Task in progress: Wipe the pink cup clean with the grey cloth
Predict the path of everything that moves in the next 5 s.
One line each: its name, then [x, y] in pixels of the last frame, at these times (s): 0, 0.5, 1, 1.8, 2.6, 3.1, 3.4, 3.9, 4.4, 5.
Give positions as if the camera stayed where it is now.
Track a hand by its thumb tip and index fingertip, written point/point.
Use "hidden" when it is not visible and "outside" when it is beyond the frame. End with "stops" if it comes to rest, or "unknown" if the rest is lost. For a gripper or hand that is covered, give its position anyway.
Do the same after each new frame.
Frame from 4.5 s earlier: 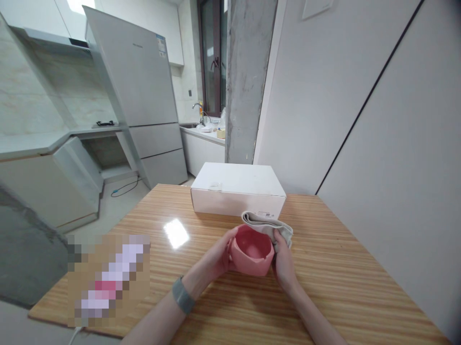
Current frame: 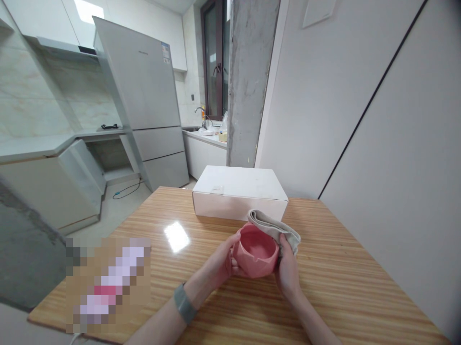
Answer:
pink faceted cup: [256, 252] [256, 250] [255, 247] [257, 260] [253, 253] [255, 254] [251, 242] [251, 248] [254, 248] [249, 240]
left hand: [239, 235]/[251, 244] [237, 231]/[251, 241] [239, 233]/[251, 238] [241, 234]/[255, 240] [238, 233]/[250, 239] [240, 232]/[254, 239] [239, 235]/[249, 234] [237, 232]/[251, 237] [240, 231]/[251, 231] [237, 231]/[245, 223]

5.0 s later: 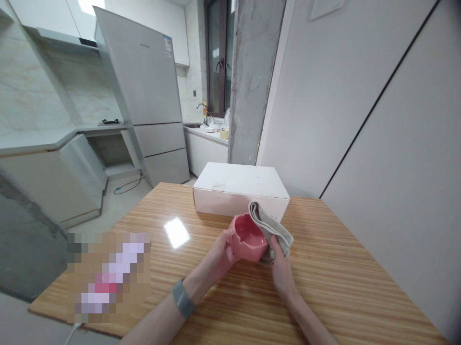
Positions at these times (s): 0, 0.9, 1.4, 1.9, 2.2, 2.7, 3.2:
pink faceted cup: [249, 238] [253, 242] [252, 238] [250, 238] [257, 252] [256, 244] [251, 239]
left hand: [238, 228]/[246, 221] [239, 231]/[248, 235] [245, 236]/[249, 231] unknown

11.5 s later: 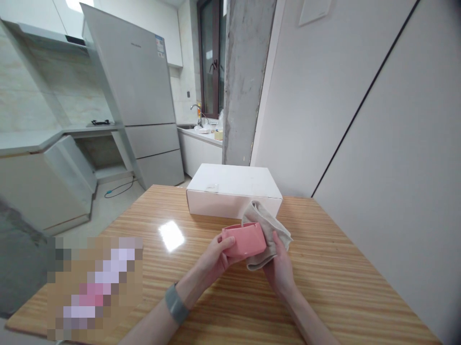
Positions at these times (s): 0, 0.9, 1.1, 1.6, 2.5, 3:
left hand: [234, 237]/[240, 229] [233, 232]/[238, 226] [230, 230]/[233, 223] [230, 230]/[233, 220] [229, 230]/[229, 219] [236, 237]/[224, 218]

